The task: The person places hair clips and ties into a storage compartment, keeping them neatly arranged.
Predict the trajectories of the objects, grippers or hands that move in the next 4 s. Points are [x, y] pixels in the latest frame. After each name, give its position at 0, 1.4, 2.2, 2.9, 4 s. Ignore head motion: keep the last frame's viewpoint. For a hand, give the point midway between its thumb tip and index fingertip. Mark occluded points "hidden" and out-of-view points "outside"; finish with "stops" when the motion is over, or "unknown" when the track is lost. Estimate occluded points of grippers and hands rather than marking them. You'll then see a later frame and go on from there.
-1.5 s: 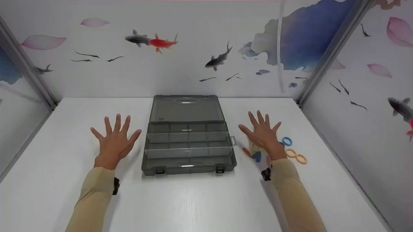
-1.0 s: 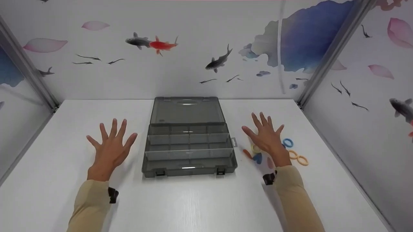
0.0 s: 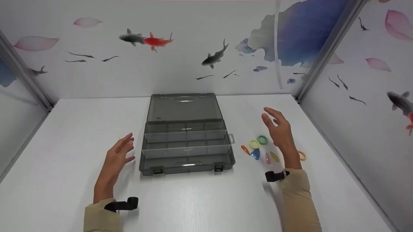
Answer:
blue hair tie: [286, 138] [286, 138] [286, 138] [285, 136] [277, 118]
left hand: [136, 137] [148, 149] stops
right hand: [266, 113] [287, 127] [288, 137] [286, 137] [278, 121]

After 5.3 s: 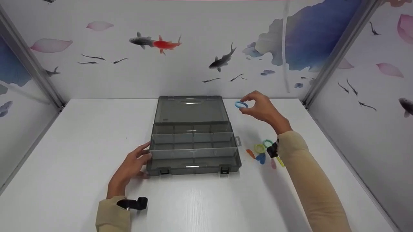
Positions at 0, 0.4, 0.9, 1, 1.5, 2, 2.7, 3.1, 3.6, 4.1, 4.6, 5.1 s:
blue hair tie: [241, 104] [226, 104] [205, 106] [199, 107] [181, 111] [167, 119] [160, 128] [161, 132] [161, 137] stops
right hand: [243, 107] [228, 107] [208, 110] [202, 110] [185, 113] [172, 121] [165, 130] [162, 128] [169, 120] [194, 117] [225, 125] [249, 124]

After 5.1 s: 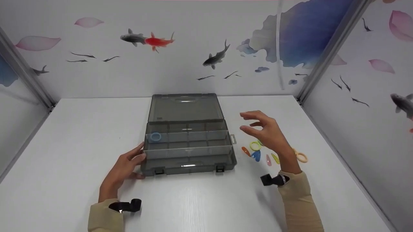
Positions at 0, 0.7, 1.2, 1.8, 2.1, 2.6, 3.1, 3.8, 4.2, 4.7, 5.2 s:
orange hair tie: [301, 157] [301, 157] [301, 157] [301, 157] [302, 157] [303, 154] [301, 143] [277, 120] [257, 111] [229, 106] [202, 108]
right hand: [244, 122] [284, 122] [305, 137] [301, 152] [301, 155] [302, 155] [300, 144] [277, 121] [257, 113] [230, 108] [203, 110]

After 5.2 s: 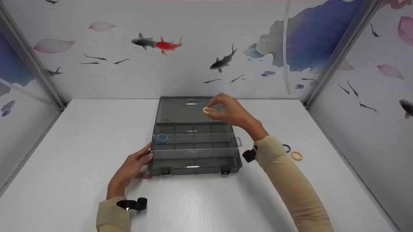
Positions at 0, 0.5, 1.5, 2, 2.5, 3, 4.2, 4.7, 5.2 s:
orange hair tie: [209, 110] [183, 115] [172, 126] [172, 129] [170, 131] [173, 136] stops
right hand: [210, 113] [186, 118] [173, 128] [175, 131] [175, 132] [175, 124] [219, 128] [253, 131] [280, 131]

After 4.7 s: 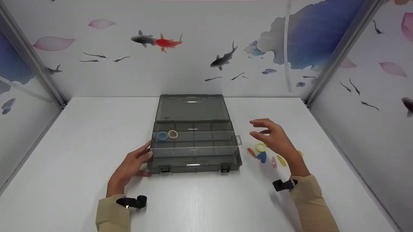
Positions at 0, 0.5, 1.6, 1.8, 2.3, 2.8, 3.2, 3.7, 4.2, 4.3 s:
orange hair tie: [300, 153] [300, 153] [300, 153] [300, 153] [298, 153] [298, 150] [297, 137] [288, 118] [267, 107] [261, 105]
right hand: [253, 129] [280, 129] [298, 151] [297, 152] [297, 154] [298, 150] [297, 138] [289, 119] [266, 108] [260, 107]

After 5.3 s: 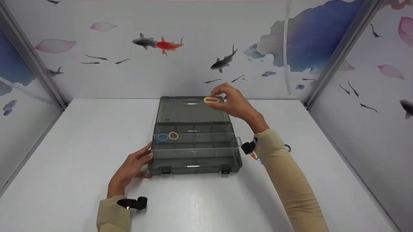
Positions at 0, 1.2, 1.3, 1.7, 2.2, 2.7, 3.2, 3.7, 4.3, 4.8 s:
orange hair tie: [212, 100] [182, 118] [182, 121] [182, 125] [182, 129] [183, 132] stops
right hand: [213, 103] [185, 121] [185, 123] [185, 127] [186, 131] [186, 131] [186, 125] [194, 120] [227, 122] [263, 124]

